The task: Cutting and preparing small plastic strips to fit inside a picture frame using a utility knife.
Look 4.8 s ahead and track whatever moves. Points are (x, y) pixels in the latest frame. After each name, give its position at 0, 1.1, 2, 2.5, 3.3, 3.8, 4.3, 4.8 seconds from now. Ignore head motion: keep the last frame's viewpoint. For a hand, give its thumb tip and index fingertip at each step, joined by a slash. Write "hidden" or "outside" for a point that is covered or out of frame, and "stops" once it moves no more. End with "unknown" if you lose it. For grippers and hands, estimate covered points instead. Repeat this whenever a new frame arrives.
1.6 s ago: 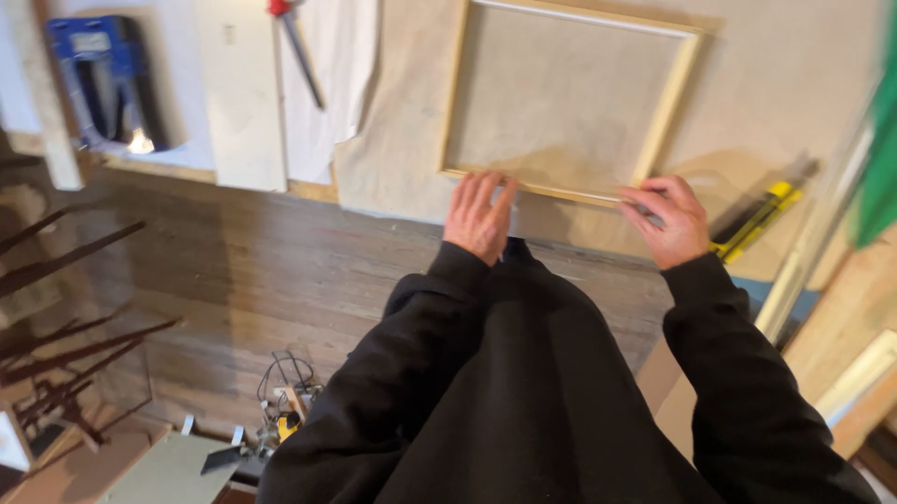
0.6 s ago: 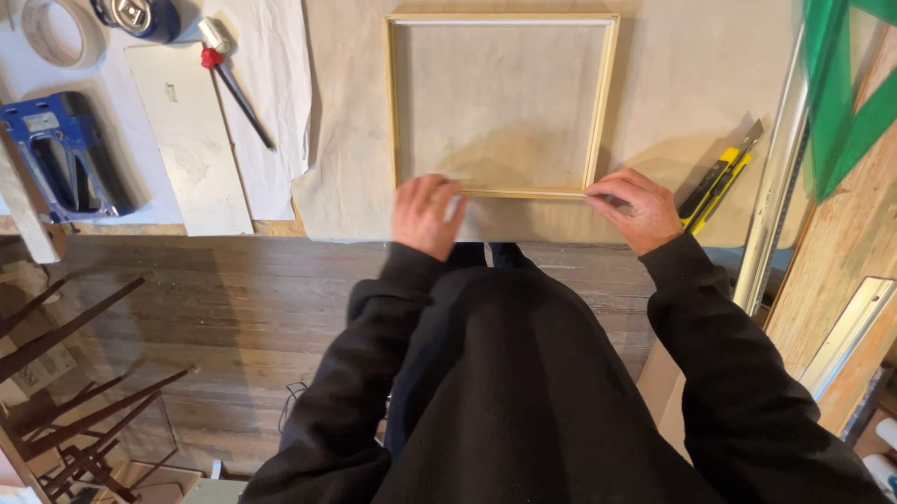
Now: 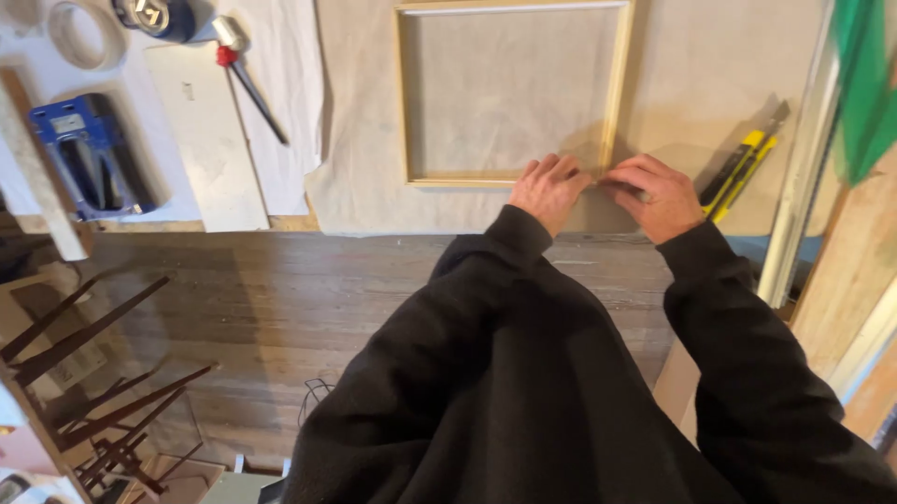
yellow and black utility knife: (740, 168) (805, 291) (614, 254) (621, 249) (617, 246) (613, 249) (721, 305) (654, 292)
thin white plastic strip: (505, 182) (502, 176) (501, 181) (509, 181) (505, 178) (503, 178) (520, 176) (546, 206)
left hand: (577, 183)/(585, 183) (578, 176)/(592, 169) (576, 172)/(601, 178) (585, 171)/(601, 177) (579, 168)/(600, 177) (577, 174)/(595, 178) (601, 196)/(618, 190) (617, 212)/(629, 213)
right hand: (606, 192)/(602, 181) (745, 256)/(815, 263) (589, 245)/(603, 227) (594, 244)/(609, 225) (591, 241)/(606, 222) (589, 243)/(604, 228) (778, 383)/(738, 290) (632, 320)/(679, 280)

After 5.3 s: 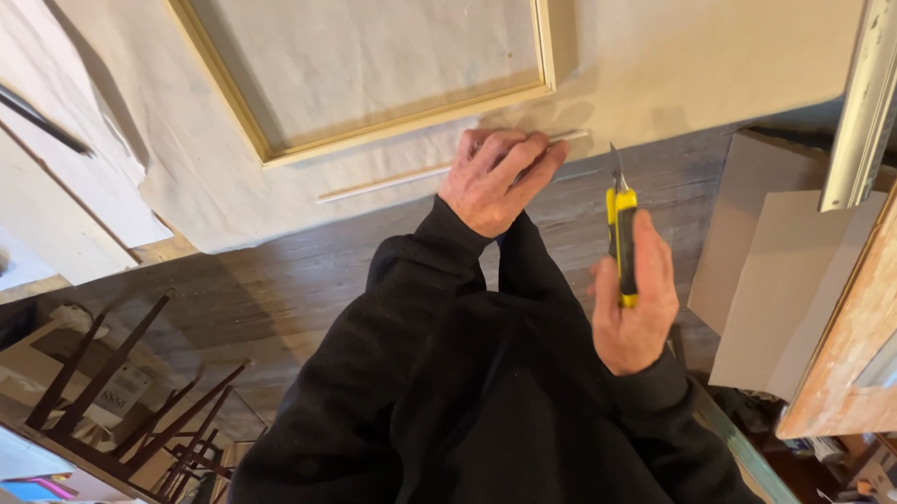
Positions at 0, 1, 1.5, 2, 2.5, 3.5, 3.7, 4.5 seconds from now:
yellow and black utility knife: (624, 235) (585, 218) (582, 211) (580, 210) (594, 214) (598, 199) stops
thin white plastic strip: (448, 168) (442, 170) (448, 173) (448, 174) (458, 188) (469, 185) stops
left hand: (551, 150)/(562, 147) (535, 156)/(574, 144) (547, 153)/(570, 142) (539, 156)/(568, 139) (558, 166)/(586, 155) (559, 164)/(589, 155) stops
right hand: (612, 259)/(643, 214) (581, 239)/(598, 193) (575, 236)/(595, 184) (578, 236)/(596, 184) (582, 237)/(603, 184) (582, 217)/(603, 192) (584, 220)/(604, 195) (582, 222)/(608, 198)

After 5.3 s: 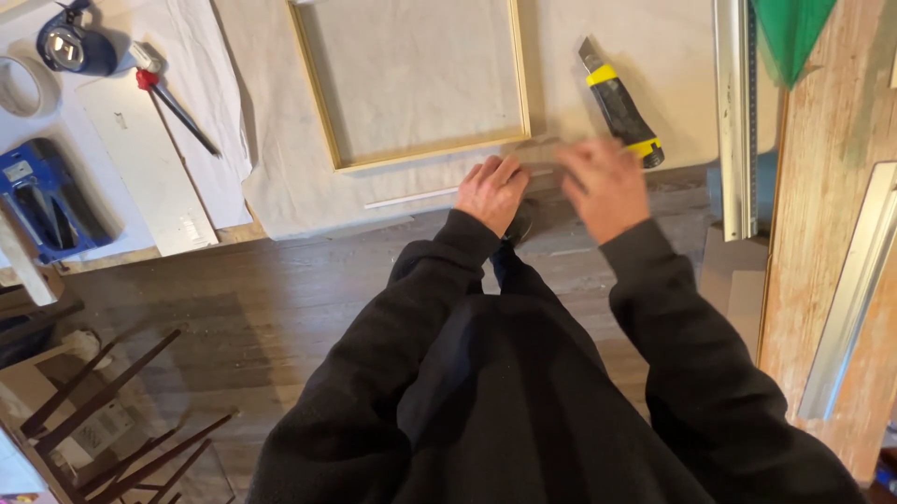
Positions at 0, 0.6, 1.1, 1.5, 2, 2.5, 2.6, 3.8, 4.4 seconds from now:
yellow and black utility knife: (621, 108) (621, 108) (621, 108) (621, 108) (621, 108) (621, 108) (621, 108) (565, 233) outside
thin white plastic strip: (454, 190) (443, 245) (277, 355) (241, 498) outside (157, 503) (145, 488) (247, 411) (79, 468)
left hand: (522, 170)/(521, 183) (497, 237)/(497, 232) (247, 353)/(243, 345) outside outside (157, 502)/(154, 499) (144, 484)/(138, 480) (270, 412)/(256, 417) outside
right hand: (562, 175)/(555, 155) (521, 239)/(521, 224) (309, 328)/(304, 321) (291, 298)/(284, 294) (290, 250)/(290, 244) (341, 335)/(335, 329) (354, 336)/(348, 329) (572, 192)/(540, 169) (185, 492)/outside

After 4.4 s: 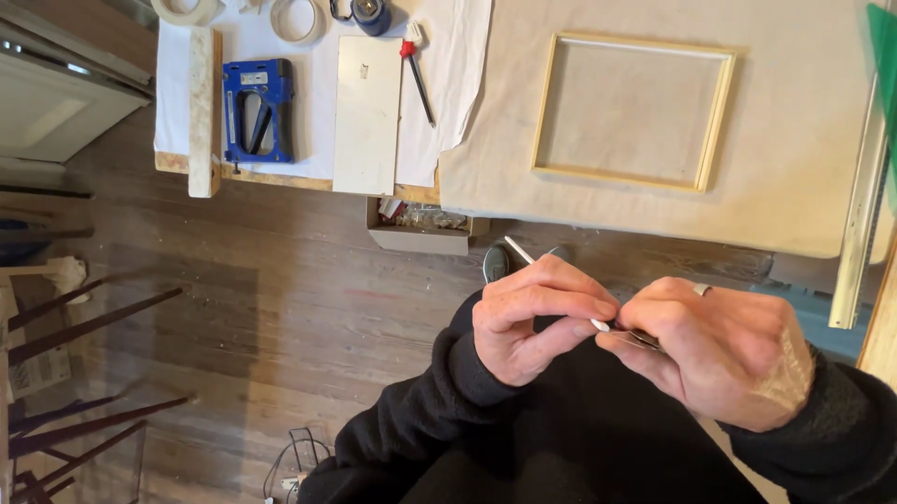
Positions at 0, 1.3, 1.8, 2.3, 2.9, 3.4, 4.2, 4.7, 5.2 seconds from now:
yellow and black utility knife: (645, 340) (674, 384) (672, 386) (673, 386) (704, 369) (706, 361) (686, 373) (641, 297) (631, 266)
thin white plastic strip: (549, 277) (582, 298) (587, 300) (589, 303) (593, 300) (584, 299) (570, 298) (533, 213) (558, 192)
left hand: (599, 329)/(601, 319) (651, 387)/(659, 371) (649, 390)/(659, 372) (654, 392)/(664, 374) (658, 391)/(669, 380) (664, 395)/(676, 377) (680, 375)/(695, 363) (604, 223)/(617, 214) (622, 203)/(635, 201)
right hand: (612, 321)/(633, 315) (645, 354)/(670, 357) (646, 354)/(672, 357) (649, 355)/(675, 357) (655, 356)/(678, 359) (657, 352)/(685, 356) (660, 355)/(680, 346) (639, 291)/(652, 275) (630, 249)/(650, 231)

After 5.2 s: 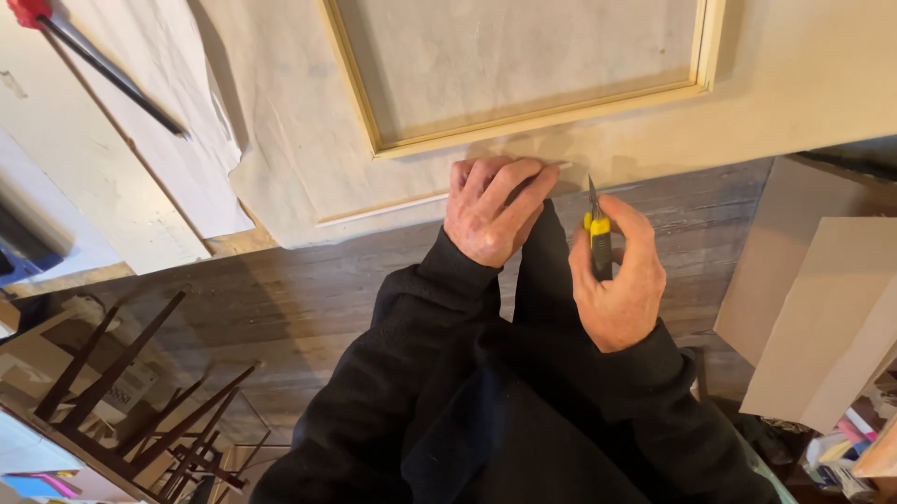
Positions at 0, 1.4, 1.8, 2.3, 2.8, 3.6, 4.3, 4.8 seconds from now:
yellow and black utility knife: (598, 238) (579, 220) (579, 221) (582, 218) (577, 210) stops
right hand: (585, 226)/(606, 196) (567, 205)/(576, 178) (564, 205)/(578, 179) (560, 212)/(588, 187) (563, 209)/(578, 189) stops

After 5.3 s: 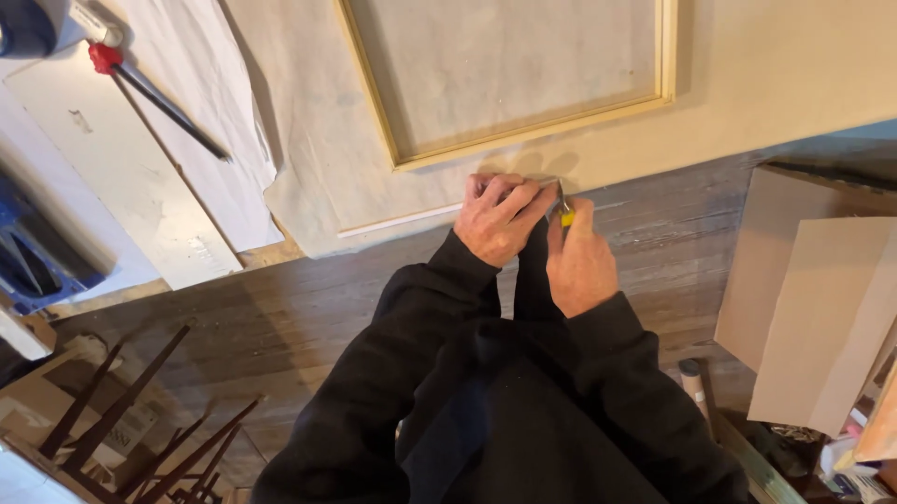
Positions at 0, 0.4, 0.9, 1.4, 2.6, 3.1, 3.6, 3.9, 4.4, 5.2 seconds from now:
yellow and black utility knife: (566, 220) (568, 216) (576, 236) (567, 219) (562, 220) (559, 217) (560, 223) (572, 241) (564, 221) (568, 217)

